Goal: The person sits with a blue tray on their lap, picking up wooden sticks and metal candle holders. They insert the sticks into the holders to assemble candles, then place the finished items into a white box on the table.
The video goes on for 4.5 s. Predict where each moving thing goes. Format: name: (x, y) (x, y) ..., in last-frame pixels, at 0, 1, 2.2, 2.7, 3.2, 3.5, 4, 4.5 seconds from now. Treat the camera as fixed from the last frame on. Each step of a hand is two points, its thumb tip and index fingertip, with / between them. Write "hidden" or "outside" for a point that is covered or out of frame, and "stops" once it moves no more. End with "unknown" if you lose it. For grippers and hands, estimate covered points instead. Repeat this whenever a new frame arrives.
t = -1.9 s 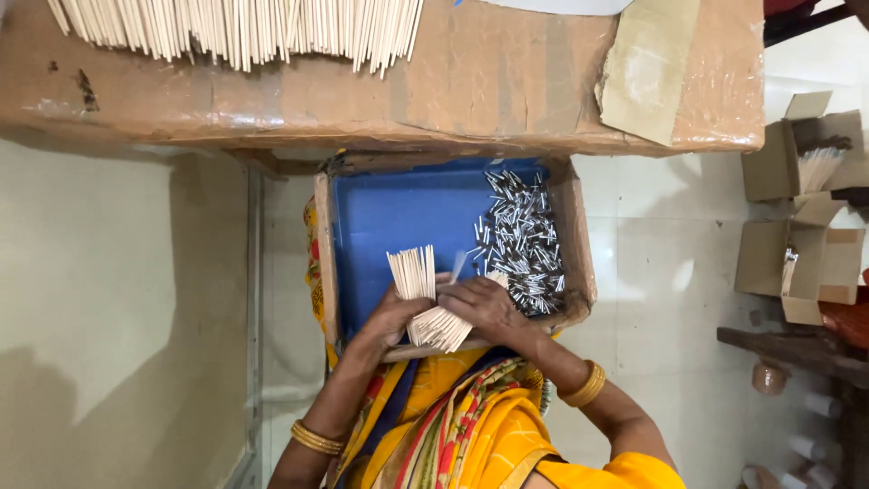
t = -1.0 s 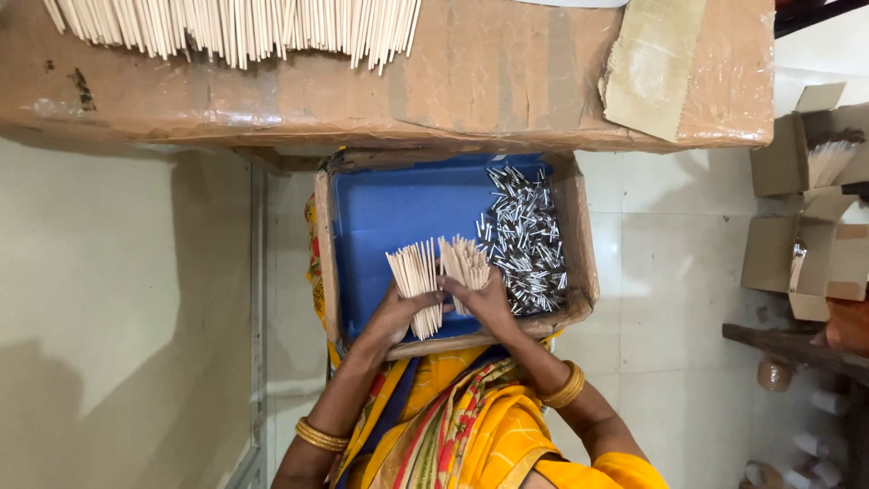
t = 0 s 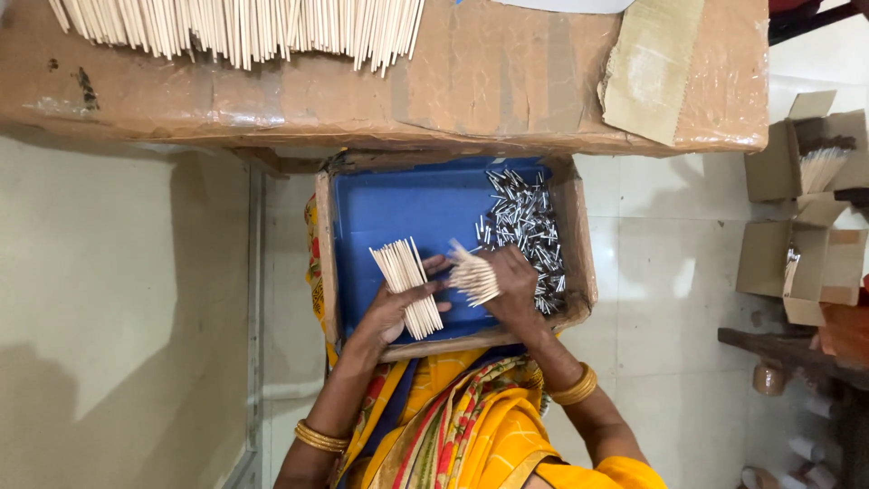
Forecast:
bundle of wooden sticks: (474, 277) (454, 321) (491, 270) (455, 322) (464, 313) (472, 275) (481, 273) (457, 320)
left hand: (435, 286)/(439, 258) (432, 303)/(444, 279) (427, 296)/(443, 271) (431, 303)/(441, 279) (436, 306)/(444, 278) (444, 304)/(445, 265) (443, 301)/(443, 265) (433, 307)/(444, 279)
right hand: (457, 279)/(476, 257) (441, 324)/(440, 301) (465, 283)/(469, 268) (442, 324)/(443, 300) (460, 316)/(448, 298) (456, 289)/(454, 272) (454, 287)/(453, 269) (451, 317)/(441, 298)

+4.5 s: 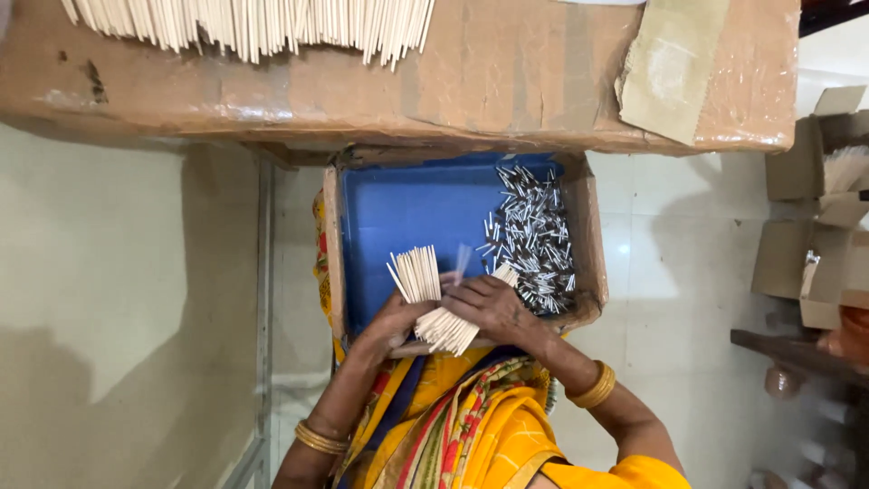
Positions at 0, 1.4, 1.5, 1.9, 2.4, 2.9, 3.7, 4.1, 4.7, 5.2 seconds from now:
bundle of wooden sticks: (462, 316) (470, 309) (460, 322) (455, 317) (495, 275) (480, 275) (461, 321) (497, 274) (472, 275) (473, 271)
small bunch of wooden sticks: (418, 283) (418, 286) (419, 283) (414, 282) (429, 288) (434, 292) (421, 285) (426, 292) stops
left hand: (437, 304)/(449, 275) (432, 296)/(453, 269) (431, 300)/(451, 273) (429, 300)/(439, 274) (455, 300)/(459, 259) (458, 305)/(459, 271) (444, 303)/(456, 281) (445, 302)/(461, 268) (450, 301)/(456, 284) (451, 297)/(445, 270)
right hand: (456, 314)/(446, 294) (462, 313)/(470, 291) (452, 323)/(455, 294) (458, 321)/(440, 294) (463, 297)/(461, 273) (459, 290)/(462, 268) (457, 324)/(448, 298) (472, 290)/(473, 269) (454, 291)/(454, 274) (460, 292)/(464, 263)

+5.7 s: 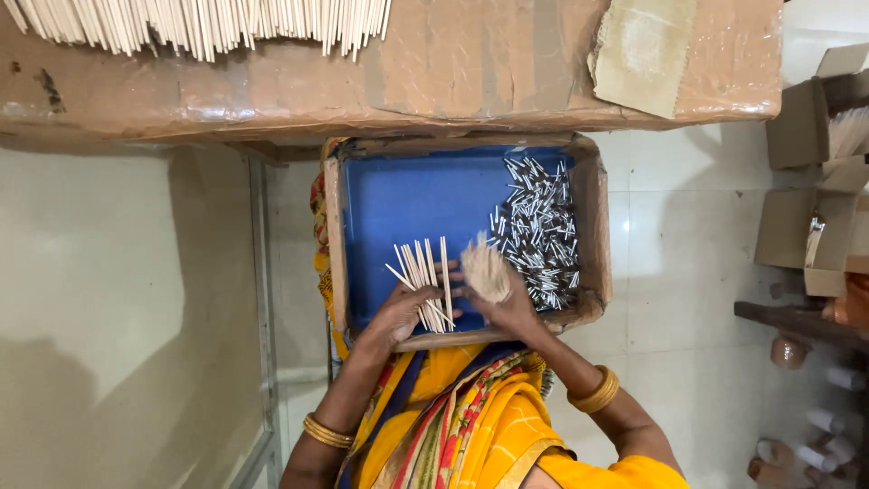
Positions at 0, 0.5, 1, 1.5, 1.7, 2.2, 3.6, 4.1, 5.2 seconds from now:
bundle of wooden sticks: (486, 273) (458, 314) (459, 315) (491, 270) (477, 267) (465, 307) (448, 318) (467, 237) (460, 323)
right hand: (468, 294)/(472, 260) (453, 303)/(448, 287) (457, 306)/(449, 297) (465, 282)/(471, 266) (458, 285)/(461, 260) (454, 311)/(463, 277) (447, 311)/(434, 290) (445, 271)/(443, 254) (451, 322)/(456, 283)

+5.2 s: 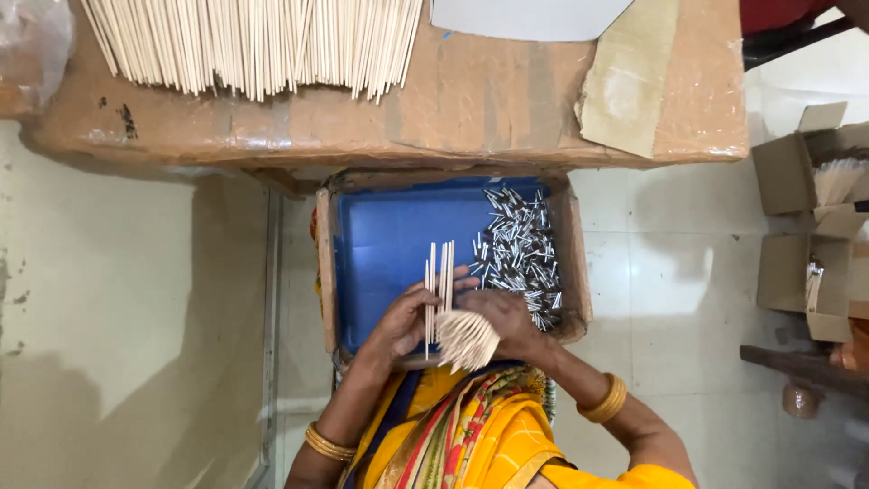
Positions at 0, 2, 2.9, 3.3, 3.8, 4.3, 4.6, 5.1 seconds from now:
bundle of wooden sticks: (467, 337) (517, 262) (599, 65) (573, 74) (567, 82) (547, 74) (551, 76) (508, 54)
right hand: (458, 336)/(463, 298) (488, 281)/(495, 253) (510, 106)/(525, 50) (511, 111)/(522, 53) (514, 123)/(518, 66) (506, 132)/(500, 83) (501, 128)/(498, 82) (501, 139)/(512, 73)

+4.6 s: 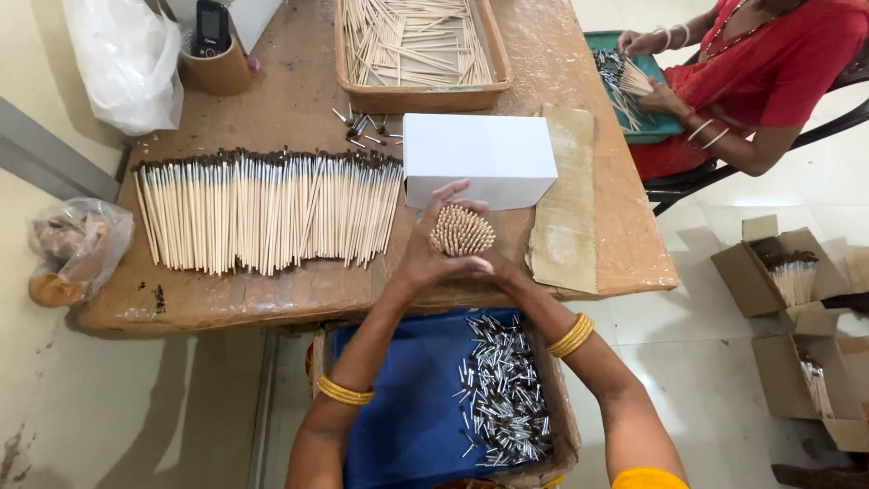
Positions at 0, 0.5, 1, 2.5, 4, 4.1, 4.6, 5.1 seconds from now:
bundle of wooden sticks: (460, 232) (423, 224) (488, 322) (541, 134) (511, 136) (512, 137) (559, 141) (590, 194)
white cardboard box: (478, 159) (478, 159) (478, 159) (383, 52) (359, 48) (361, 49) (459, 105) (479, 159)
left hand: (492, 266)/(470, 193) (450, 229)/(435, 200) (469, 301)/(498, 268) (339, 121)/(362, 117) (332, 122)/(350, 108) (336, 125)/(353, 114) (402, 144)/(396, 133) (449, 197)/(422, 137)
right hand: (442, 268)/(435, 236) (434, 278)/(435, 232) (460, 397)/(469, 396) (535, 112)/(551, 114) (489, 121)/(503, 124) (488, 121)/(502, 125) (574, 97)/(583, 106) (576, 171)/(590, 171)

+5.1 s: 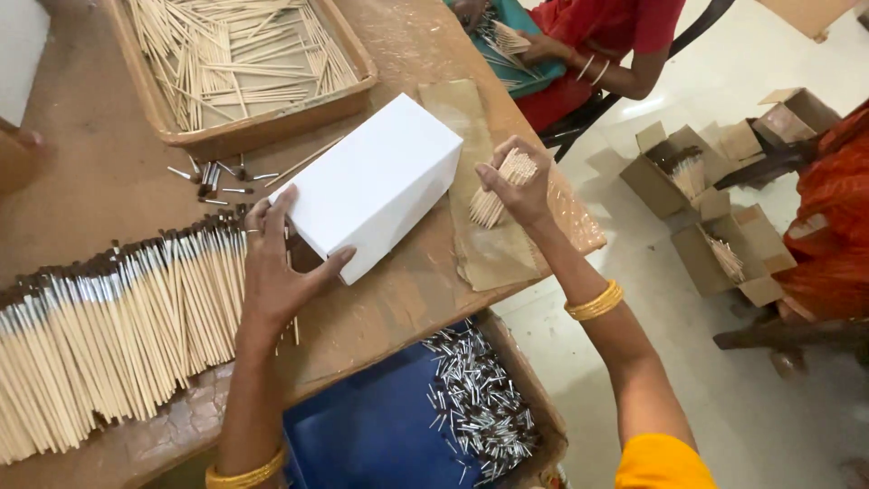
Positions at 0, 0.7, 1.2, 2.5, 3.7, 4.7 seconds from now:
bundle of wooden sticks: (504, 187) (498, 191) (500, 166) (571, 284) (396, 485) (358, 488)
left hand: (348, 251)/(285, 186) (400, 244)/(366, 184) (501, 307)/(488, 267) (481, 345)/(476, 322) outside/(415, 486) outside/(392, 478)
right hand: (480, 165)/(496, 161) (472, 167)/(488, 168) (476, 141)/(493, 138) (595, 264)/(611, 249) (420, 410)/(425, 394) (417, 403)/(415, 408)

